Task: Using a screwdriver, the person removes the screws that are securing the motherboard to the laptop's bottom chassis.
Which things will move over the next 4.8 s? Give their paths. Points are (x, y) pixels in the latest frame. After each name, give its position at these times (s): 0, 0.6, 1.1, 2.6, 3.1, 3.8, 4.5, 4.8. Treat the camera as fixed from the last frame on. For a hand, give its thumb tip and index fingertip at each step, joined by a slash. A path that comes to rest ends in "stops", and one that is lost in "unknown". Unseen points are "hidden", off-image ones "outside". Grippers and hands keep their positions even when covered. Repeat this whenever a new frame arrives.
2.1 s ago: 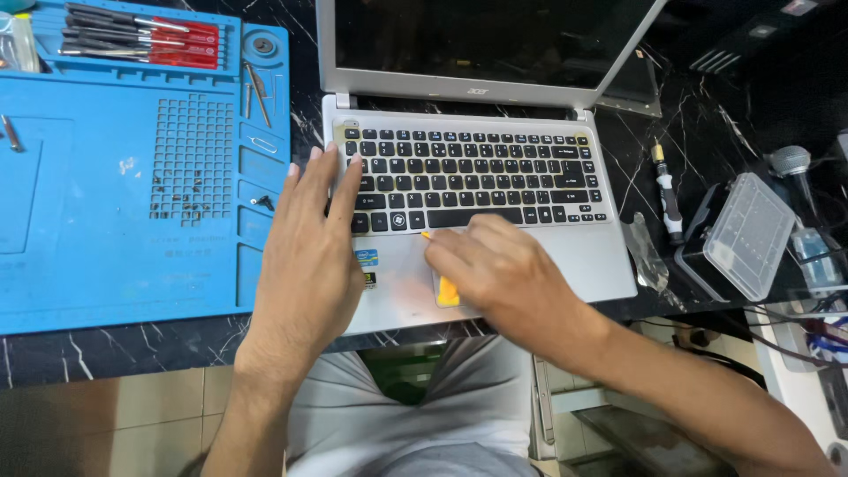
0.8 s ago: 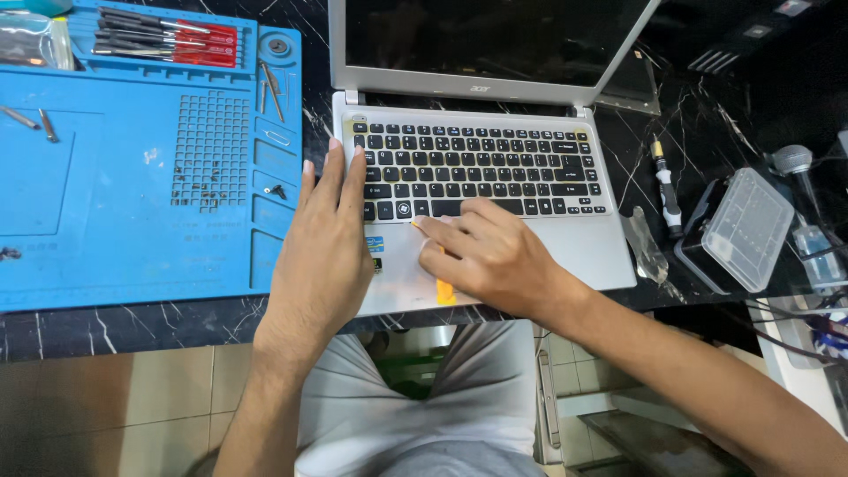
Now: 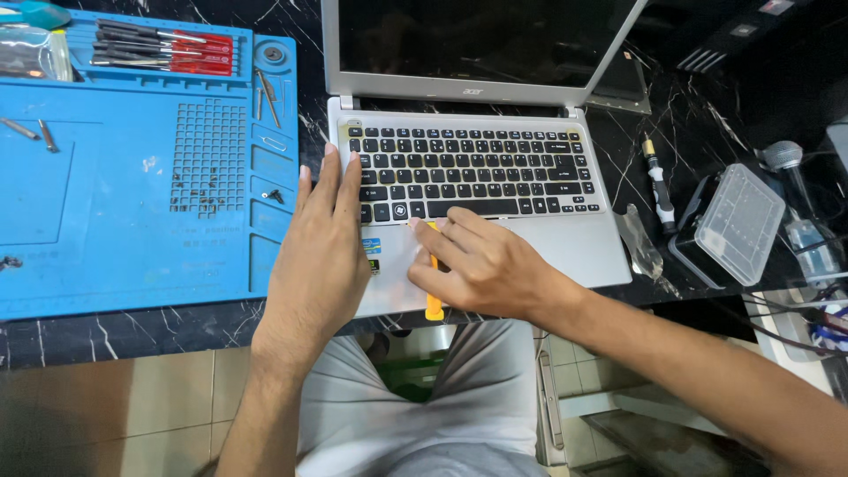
orange plastic pry tool: (433, 268) (442, 250) (424, 271) (428, 264) (446, 246) (427, 224) (386, 273) (403, 234)
left hand: (344, 249)/(359, 165) (383, 225)/(366, 174) (389, 236)/(386, 177) (390, 238)/(382, 180) (390, 236)/(380, 180) (341, 242)/(359, 173) (351, 233)/(326, 164) (336, 244)/(319, 164)
right hand: (428, 246)/(438, 275) (439, 232)/(424, 242) (420, 255)/(433, 282) (427, 243)/(432, 268) (425, 246)/(424, 243) (413, 234)/(418, 240) (395, 236)/(396, 267) (399, 229)/(398, 242)

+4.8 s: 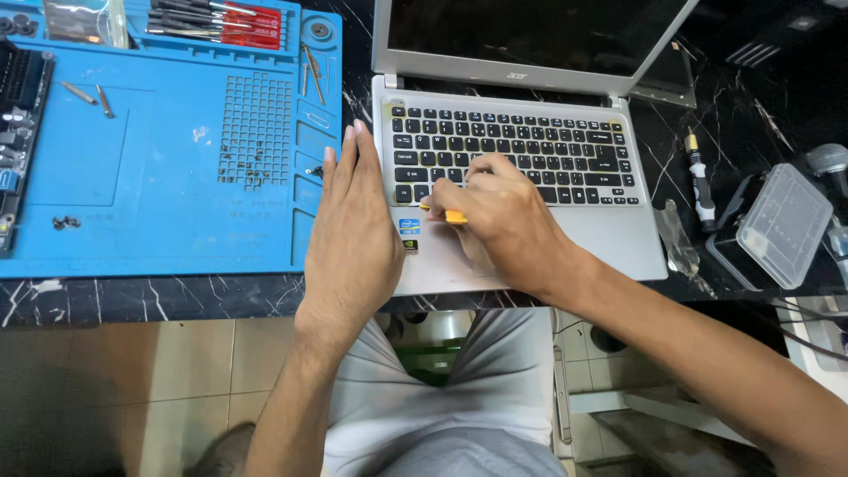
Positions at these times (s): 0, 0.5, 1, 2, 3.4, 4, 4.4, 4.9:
orange plastic pry tool: (448, 215) (443, 230) (442, 209) (447, 233) (435, 250) (430, 257) (436, 250) (436, 247)
left hand: (378, 222)/(367, 141) (382, 226)/(364, 139) (373, 234)/(363, 140) (367, 225)/(363, 141) (373, 237)/(363, 142) (379, 237)/(367, 141) (377, 245)/(368, 144) (373, 248)/(367, 149)
right hand: (443, 210)/(443, 222) (441, 207)/(433, 228) (438, 211)/(431, 213) (451, 232)/(435, 230) (421, 239)/(419, 251) (424, 239)/(421, 259) (423, 235)/(419, 250) (439, 229)/(415, 235)

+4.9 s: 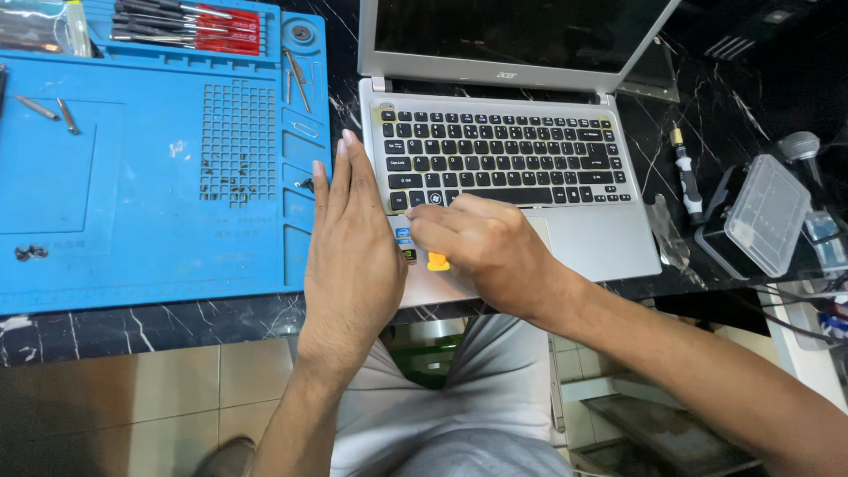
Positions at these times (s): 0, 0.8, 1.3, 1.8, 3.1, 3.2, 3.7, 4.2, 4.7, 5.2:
orange plastic pry tool: (435, 254) (439, 266) (426, 262) (444, 211) (421, 232) (484, 189) (465, 186) (449, 237) (432, 236) (419, 235)
left hand: (368, 257)/(358, 155) (374, 256)/(357, 155) (392, 250)/(360, 153) (367, 246)/(353, 155) (375, 233)/(353, 156) (366, 240)/(347, 153) (369, 240)/(377, 151) (401, 280)/(433, 161) (397, 284)/(421, 176) (393, 287)/(417, 178)
right hand: (437, 236)/(412, 243) (424, 244)/(424, 251) (413, 258)/(417, 265) (429, 225)/(426, 227) (421, 213)/(409, 228) (458, 200)/(448, 199) (426, 209)/(427, 199) (420, 240)/(418, 236) (421, 229)/(413, 237) (396, 233)/(394, 232)

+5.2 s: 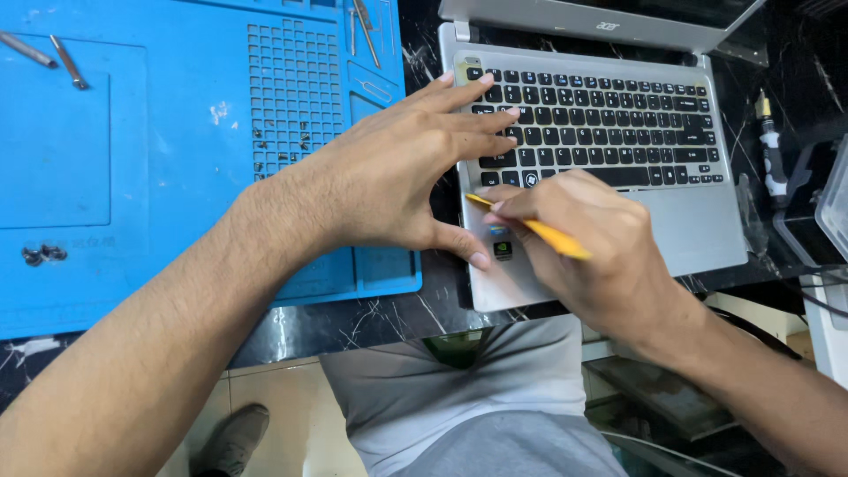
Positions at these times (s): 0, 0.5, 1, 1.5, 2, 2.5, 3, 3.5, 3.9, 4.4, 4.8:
orange plastic pry tool: (537, 228) (630, 207) (580, 258) (572, 231) (568, 265) (546, 261) (544, 262) (570, 247) (539, 261) (552, 270) (568, 217)
left hand: (484, 284)/(510, 151) (494, 269)/(515, 146) (497, 276)/(517, 151) (497, 281)/(518, 149) (496, 284)/(520, 151) stops
right hand: (502, 223)/(505, 224) (578, 214)/(575, 210) (563, 228)/(555, 224) (562, 213)/(547, 216) (534, 225)/(544, 229) (536, 229)/(547, 262) (533, 223)/(549, 262) (535, 223)/(537, 225) (495, 256)/(541, 264) (525, 226)/(541, 241) (550, 210)/(541, 215)

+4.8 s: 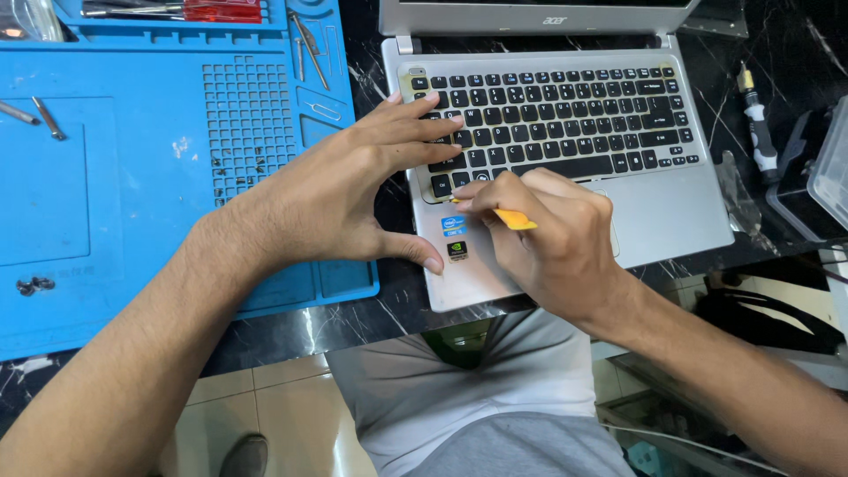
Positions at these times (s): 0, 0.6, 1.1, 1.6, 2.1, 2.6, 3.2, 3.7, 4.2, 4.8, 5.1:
orange plastic pry tool: (504, 215) (490, 204) (559, 222) (652, 158) (646, 154) (613, 106) (486, 66) (420, 110) (393, 83) (369, 25) outside
left hand: (438, 287)/(460, 157) (440, 284)/(462, 156) (446, 245)/(454, 140) (450, 211)/(456, 142) (451, 197)/(457, 153) (440, 216)/(425, 119) (455, 206)/(367, 186) (452, 204)/(380, 191) (451, 206)/(372, 201) (459, 214)/(388, 100) (453, 215)/(403, 80)
right hand: (489, 210)/(475, 216) (494, 205)/(474, 210) (515, 223)/(516, 231) (580, 171)/(601, 169) (565, 165)/(602, 165) (530, 156)/(536, 142) (451, 107)/(459, 111) (406, 156)/(411, 147) (384, 118)/(409, 113) (370, 63)/(393, 57) (365, 46)/(388, 42)

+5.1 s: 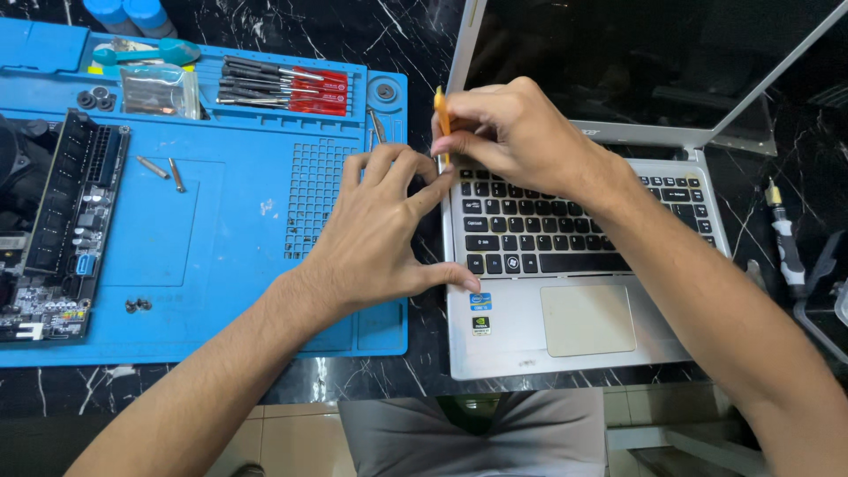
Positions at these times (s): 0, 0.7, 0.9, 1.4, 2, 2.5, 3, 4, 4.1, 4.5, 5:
orange plastic pry tool: (443, 122) (494, 112) (497, 108) (495, 100) (544, 109) (597, 113) (663, 118) (761, 135) (760, 142) (787, 140) (720, 121)
left hand: (485, 299)/(457, 181) (480, 298)/(457, 173) (481, 298)/(456, 171) (480, 298)/(464, 172) (483, 296)/(480, 156) (589, 329)/(569, 165) (589, 324)/(587, 148) (672, 317)/(656, 161) (714, 311)/(701, 166) (717, 313)/(675, 167) (741, 260)/(648, 184)
right hand: (430, 155)/(448, 153) (468, 145)/(472, 131) (471, 141)/(472, 129) (464, 139)/(480, 136) (517, 147)/(529, 138) (569, 146)/(586, 147) (634, 150)/(652, 150) (725, 162)/(749, 170) (729, 167)/(740, 175) (746, 162)/(748, 164) (691, 151)/(686, 147)

